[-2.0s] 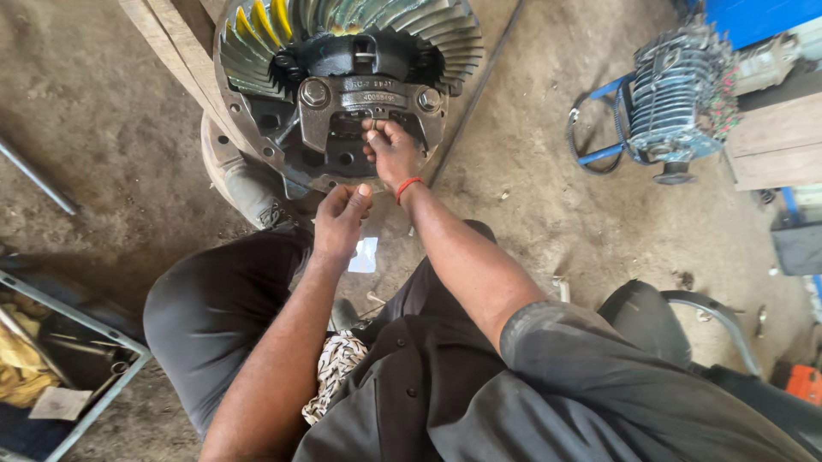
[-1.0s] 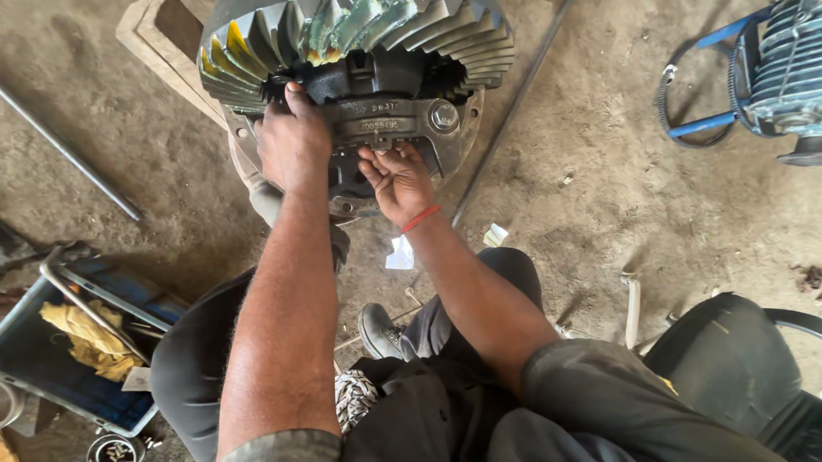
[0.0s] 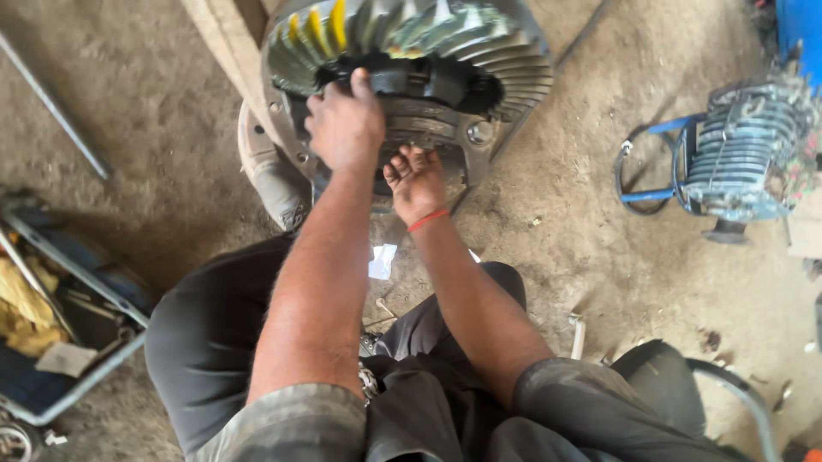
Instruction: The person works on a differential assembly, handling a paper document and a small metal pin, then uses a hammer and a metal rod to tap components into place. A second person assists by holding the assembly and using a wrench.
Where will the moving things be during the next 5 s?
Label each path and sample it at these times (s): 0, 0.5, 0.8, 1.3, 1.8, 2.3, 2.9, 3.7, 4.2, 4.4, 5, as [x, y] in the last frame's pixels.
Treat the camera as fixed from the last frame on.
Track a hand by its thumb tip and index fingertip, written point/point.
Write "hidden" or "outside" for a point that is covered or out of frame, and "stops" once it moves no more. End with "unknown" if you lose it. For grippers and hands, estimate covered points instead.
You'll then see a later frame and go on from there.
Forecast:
small metal pin: [410, 149] hidden hidden hidden hidden [458, 142] [451, 133] [441, 122] [444, 119] [448, 116] [435, 126]
left hand: [361, 71]/[340, 90] [372, 63]/[354, 84] [377, 61]/[359, 79] [402, 83]/[384, 77] [416, 130]/[418, 93] [422, 127]/[416, 105] [416, 131]/[408, 102] [455, 120]/[447, 113] [447, 122]/[446, 111] [441, 114]/[444, 108] [441, 116]/[442, 113]
right hand: [418, 147]/[418, 150] [431, 140]/[434, 134] [436, 133]/[434, 124] [438, 142]/[442, 141] [439, 157]/[435, 138] [442, 139]/[450, 131] [435, 116]/[435, 112] [453, 116]/[448, 110] [457, 113]/[452, 110] [458, 116]/[454, 110] [441, 120]/[441, 115]

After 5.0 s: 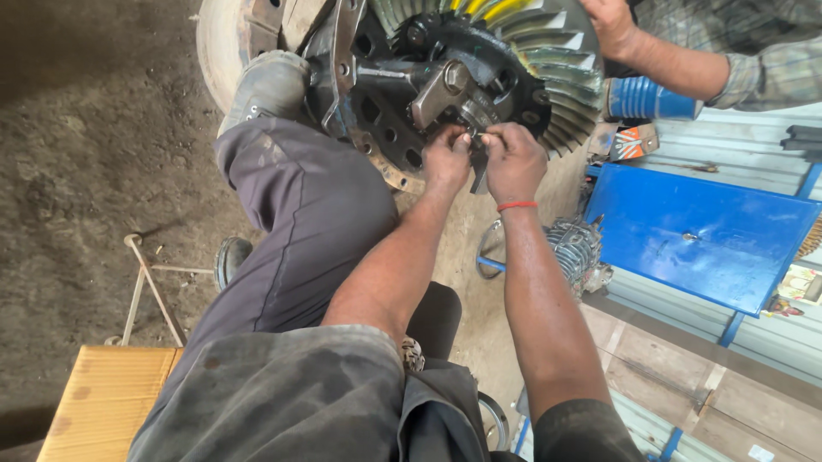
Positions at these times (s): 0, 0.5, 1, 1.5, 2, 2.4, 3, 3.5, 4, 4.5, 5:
small metal pin: [479, 135] [482, 135] [478, 131] [477, 127] [487, 131] [490, 131] [483, 132] [482, 133] [473, 133] [454, 130] [449, 127]
left hand: [468, 127]/[468, 125] [468, 129]/[465, 125] [468, 133]/[466, 125] [465, 128]/[465, 119] [471, 129]/[469, 125] [471, 127]/[471, 127] [463, 133]/[460, 131] [468, 130]/[464, 126] [465, 127]/[463, 124] [452, 118]/[450, 111] [449, 120]/[449, 113]
right hand: [487, 134]/[491, 130] [488, 138]/[492, 129] [478, 153]/[497, 125] [452, 230]/[461, 211] [463, 330]/[448, 327] [463, 316]/[449, 318] [460, 311]/[447, 317] [459, 311]/[446, 318] [456, 309]/[442, 315] [445, 316]/[433, 314] [441, 318]/[431, 315]

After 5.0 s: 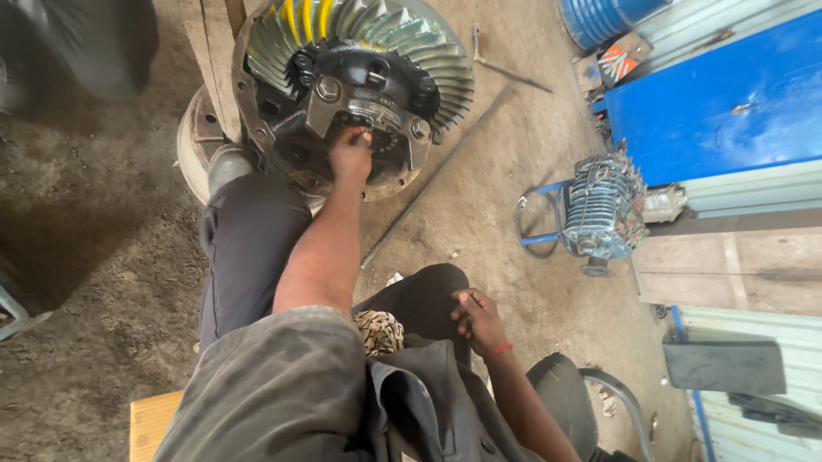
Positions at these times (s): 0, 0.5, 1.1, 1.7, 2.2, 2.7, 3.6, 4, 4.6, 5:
hammer with orange handle: hidden hidden hidden [164, 84] [164, 84] [442, 165] [474, 183] [447, 185] [452, 183] [426, 177]
left hand: [373, 124]/[370, 119] [378, 119]/[374, 120] [376, 121]/[376, 118] [376, 112]/[377, 110] [374, 108]/[372, 114] [371, 87]/[367, 78] [376, 131]/[378, 133] stops
right hand: [463, 295]/[455, 299] [488, 314]/[479, 315] [482, 312]/[473, 318] [432, 268]/[425, 270] [322, 162]/[349, 97] [464, 210]/[499, 172] [484, 180]/[460, 180] [442, 165]/[426, 174] [438, 164]/[429, 173] [414, 170]/[406, 174]

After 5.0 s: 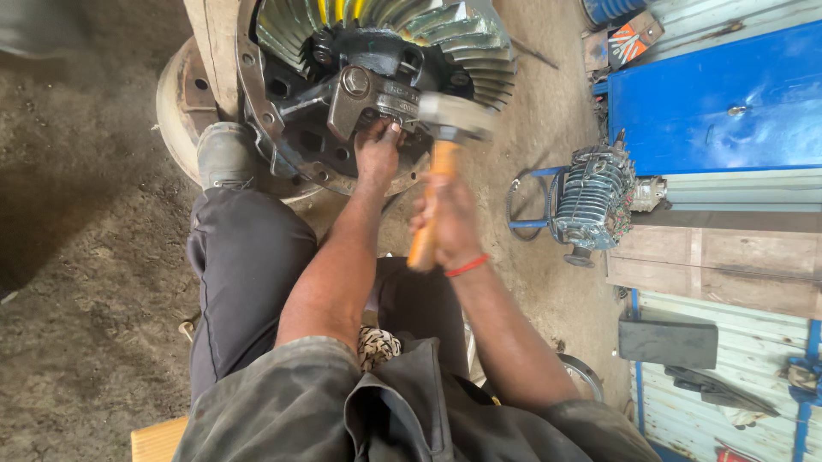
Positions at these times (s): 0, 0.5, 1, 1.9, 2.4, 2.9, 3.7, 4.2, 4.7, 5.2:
hammer with orange handle: [441, 173] [447, 168] [452, 163] [433, 154] [437, 149] [432, 155] [408, 152] [423, 123] [428, 99] [483, 130]
right hand: [440, 178]/[428, 178] [448, 169]/[438, 172] [448, 166]/[441, 169] [422, 168]/[422, 162] [422, 163]/[427, 157] [416, 176]/[424, 163] [401, 182]/[414, 160] [441, 163]/[431, 105] [444, 153]/[432, 84] [475, 164]/[489, 119]

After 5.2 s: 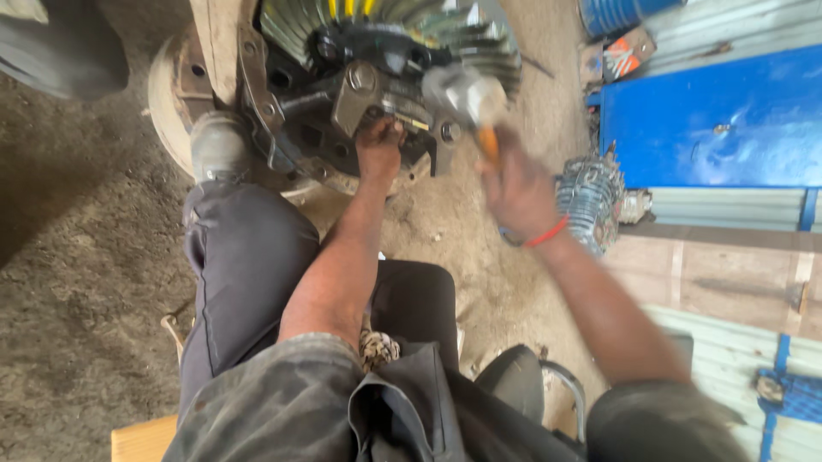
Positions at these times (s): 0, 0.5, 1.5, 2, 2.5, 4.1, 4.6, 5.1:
hammer with orange handle: [485, 135] [472, 174] [492, 314] [474, 296] [434, 296] [395, 295] stops
left hand: [402, 121]/[404, 121] [399, 121]/[403, 122] [381, 142]/[381, 136] unknown
right hand: [478, 169]/[496, 124] [453, 183]/[463, 170] [484, 316]/[479, 308] [480, 295]/[465, 290] [443, 289]/[425, 291] [394, 299]/[384, 299] stops

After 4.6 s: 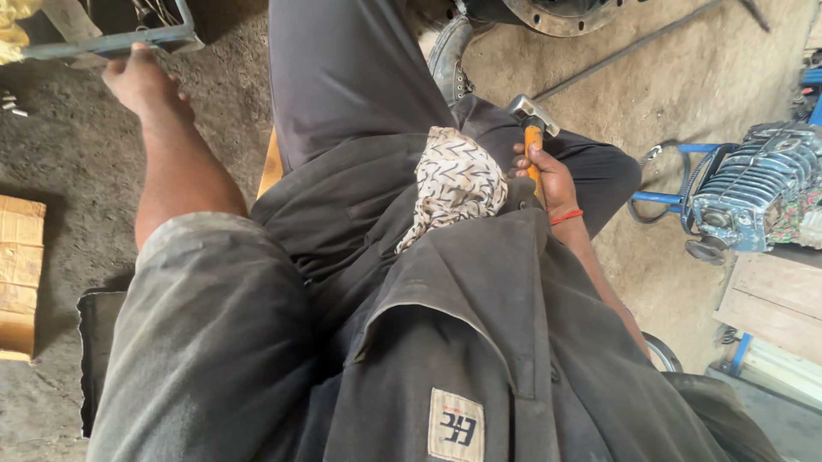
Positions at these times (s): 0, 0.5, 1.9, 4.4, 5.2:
hammer with orange handle: [533, 146] [532, 145] [527, 147] [528, 178] [528, 149]
left hand: [131, 36]/[116, 47] [146, 64]/[120, 78] [161, 27]/[107, 21] unknown
right hand: [533, 147]/[518, 149] [534, 147]/[519, 149] [527, 147]/[512, 150] [528, 179]/[513, 173] [522, 153]/[513, 149]

